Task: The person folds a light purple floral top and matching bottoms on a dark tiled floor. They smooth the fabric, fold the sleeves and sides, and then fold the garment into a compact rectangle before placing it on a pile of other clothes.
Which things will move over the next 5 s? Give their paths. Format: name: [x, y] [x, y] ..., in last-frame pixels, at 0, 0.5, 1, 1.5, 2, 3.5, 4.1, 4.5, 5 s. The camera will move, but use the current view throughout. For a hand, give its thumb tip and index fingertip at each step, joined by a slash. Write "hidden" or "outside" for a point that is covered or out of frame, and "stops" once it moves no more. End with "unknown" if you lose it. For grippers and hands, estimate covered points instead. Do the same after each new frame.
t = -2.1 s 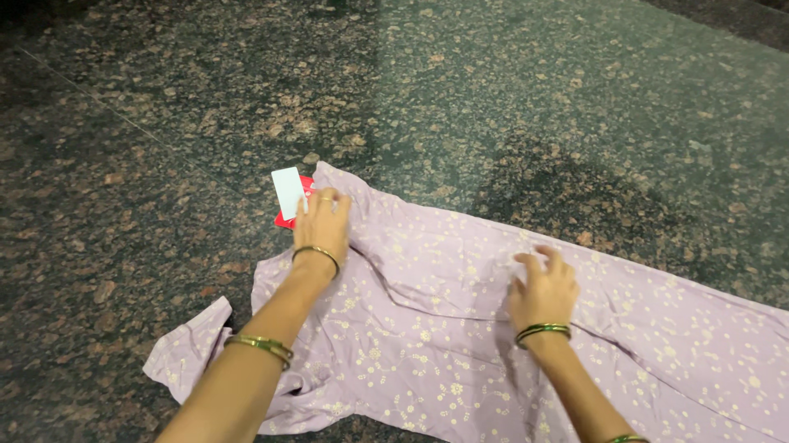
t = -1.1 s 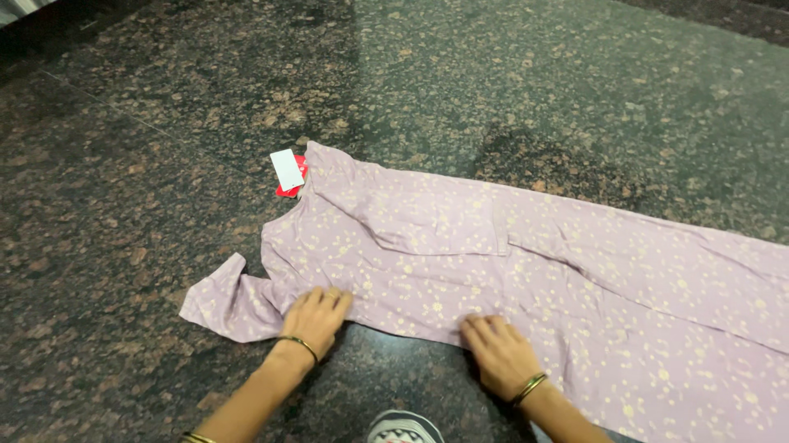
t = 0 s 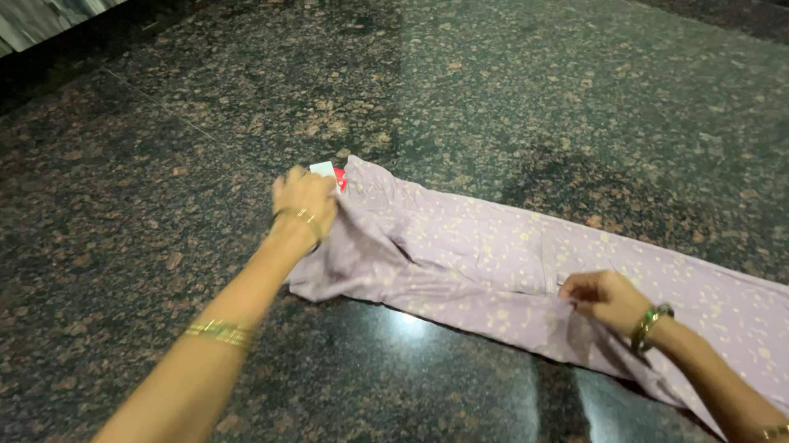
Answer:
light purple floral top with tags: [579, 289] [555, 271] [563, 287] [533, 257] [535, 295] [619, 303] [560, 291] [544, 280] [537, 281]
left hand: [327, 199]/[331, 191] [314, 234]/[310, 232] [329, 262]/[318, 249] [371, 286]/[340, 278] [369, 290]/[351, 261] [368, 266]/[337, 261] [560, 315]/[567, 300] [597, 318]/[612, 302] [625, 295]/[617, 289]
right hand: [582, 310]/[565, 304] [539, 280]/[548, 272] [547, 290]/[552, 282] [385, 202]/[369, 187] [450, 211]/[441, 205] [560, 309]/[572, 276] outside/[788, 437] [771, 426]/[767, 407] outside

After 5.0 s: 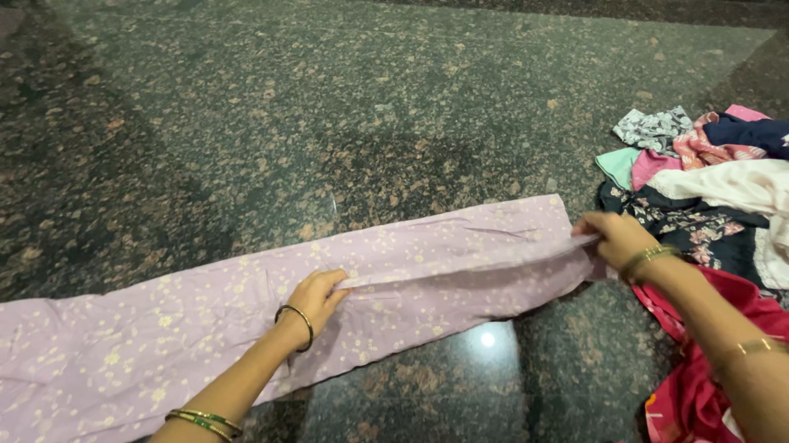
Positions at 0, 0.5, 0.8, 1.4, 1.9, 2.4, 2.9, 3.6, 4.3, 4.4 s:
light purple floral top with tags: [290, 308] [297, 316] [297, 316] [297, 321] [298, 321] [304, 322] [309, 326] [310, 323] [305, 325] [296, 328]
left hand: [346, 292]/[341, 288] [356, 284]/[339, 284] [357, 290]/[337, 278] [355, 291]/[336, 283] [354, 292]/[336, 285] [352, 293]/[330, 279] [330, 283]/[315, 268] [149, 322]/[175, 328] [149, 333]/[170, 338] [180, 344]/[154, 336]
right hand: [605, 243]/[579, 233] [551, 233]/[562, 224] [548, 232]/[562, 218] [587, 266]/[606, 273] [600, 264]/[607, 261] [521, 249]/[558, 239] [587, 247]/[617, 245] [281, 273]/[301, 267] [176, 382]/[173, 359] [228, 358]/[224, 343]

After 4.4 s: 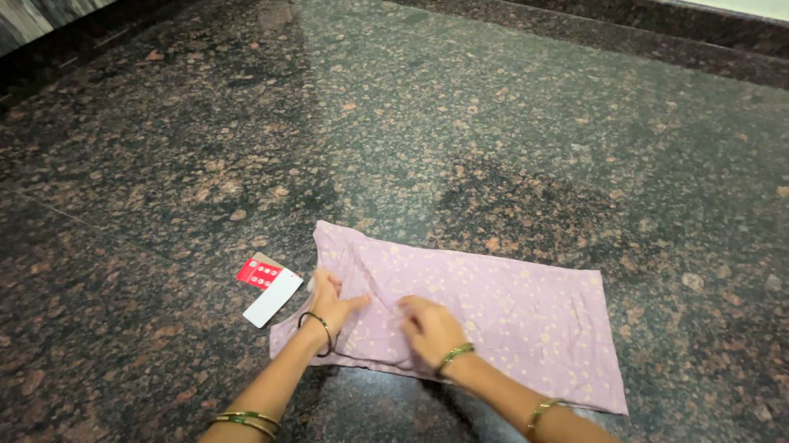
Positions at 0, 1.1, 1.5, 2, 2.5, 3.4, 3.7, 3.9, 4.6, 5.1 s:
light purple floral top with tags: [462, 320] [499, 323] [469, 330] [471, 319] [474, 301] [466, 358] outside outside hidden hidden
left hand: [362, 296]/[341, 281] [405, 295]/[406, 297] [405, 310]/[402, 299] [415, 308]/[406, 290] [363, 252]/[432, 256] [428, 360]/[424, 342] outside/[511, 408] outside unknown
right hand: [408, 323]/[405, 309] [571, 278]/[583, 263] [427, 336]/[432, 315] [519, 324]/[520, 332] [476, 354]/[455, 326] [508, 372]/[501, 368] outside outside unknown

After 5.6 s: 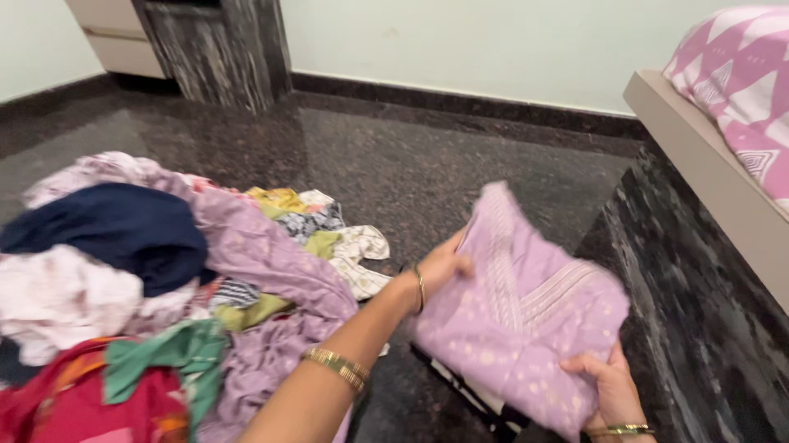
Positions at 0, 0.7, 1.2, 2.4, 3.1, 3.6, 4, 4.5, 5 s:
light purple floral top with tags: [520, 317] [507, 314] [492, 320] hidden hidden hidden hidden hidden hidden
purple floral pants with elastic waistband: [277, 289] [277, 289] [276, 324] outside outside outside outside outside outside
left hand: [468, 272]/[479, 235] [443, 321]/[424, 287] [346, 380]/[354, 360] unknown
right hand: [569, 367]/[580, 318] [529, 363]/[561, 341] [357, 376]/[349, 322] unknown

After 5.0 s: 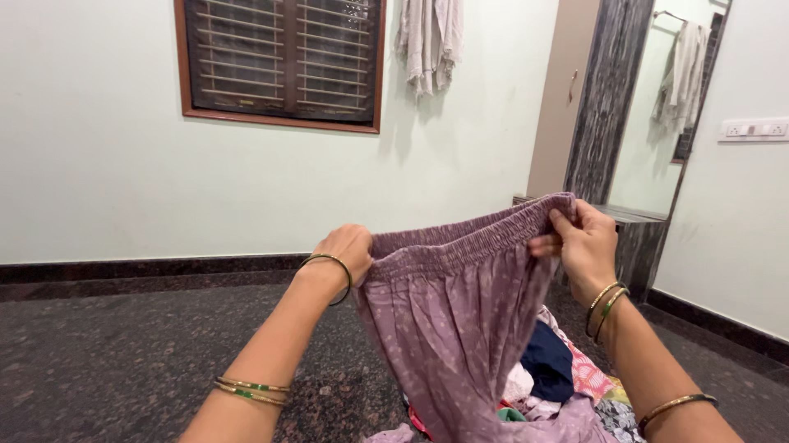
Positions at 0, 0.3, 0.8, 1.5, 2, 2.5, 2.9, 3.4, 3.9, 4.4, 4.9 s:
purple floral pants with elastic waistband: [456, 332] [438, 275] [398, 320] [404, 338] [388, 353] [378, 349] [375, 344] [416, 227] [406, 267] [424, 287] [425, 309]
left hand: [357, 253]/[357, 254] [346, 143]/[332, 107] [357, 202]/[304, 155] [306, 200]/[291, 225] [307, 255]/[297, 236] [299, 235]/[279, 198] [289, 222]/[273, 204] [266, 68]/[290, 33] [324, 124]/[293, 96] [345, 178]/[321, 155] [346, 227]/[333, 203]
right hand: [559, 214]/[550, 212] [566, 169]/[571, 163] [480, 206]/[497, 215] [526, 230]/[522, 226] [513, 256]/[506, 249] [510, 244]/[480, 238] [474, 263]/[497, 265] [540, 126]/[543, 140] [533, 126]/[533, 126] [534, 183]/[542, 169] [528, 207]/[537, 195]

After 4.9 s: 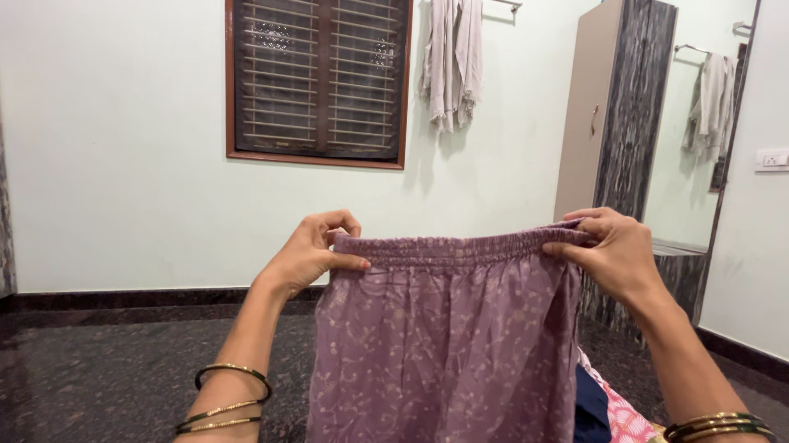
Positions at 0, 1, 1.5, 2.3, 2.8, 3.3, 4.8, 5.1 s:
purple floral pants with elastic waistband: [446, 357] [457, 365] [419, 370] [495, 351] [477, 361] [424, 380] [362, 326] [375, 341]
left hand: [366, 271]/[354, 248] [468, 259]/[466, 248] [447, 244]/[436, 238] [467, 383]/[451, 350] [414, 329]/[416, 339] [371, 359]/[372, 363] [318, 217]/[345, 223] [311, 218]/[333, 225]
right hand: [550, 250]/[559, 238] [463, 260]/[467, 250] [476, 312]/[461, 294] [532, 230]/[507, 207] [544, 232]/[519, 207] [531, 279]/[511, 268] [431, 366]/[435, 340] [465, 295]/[462, 285]

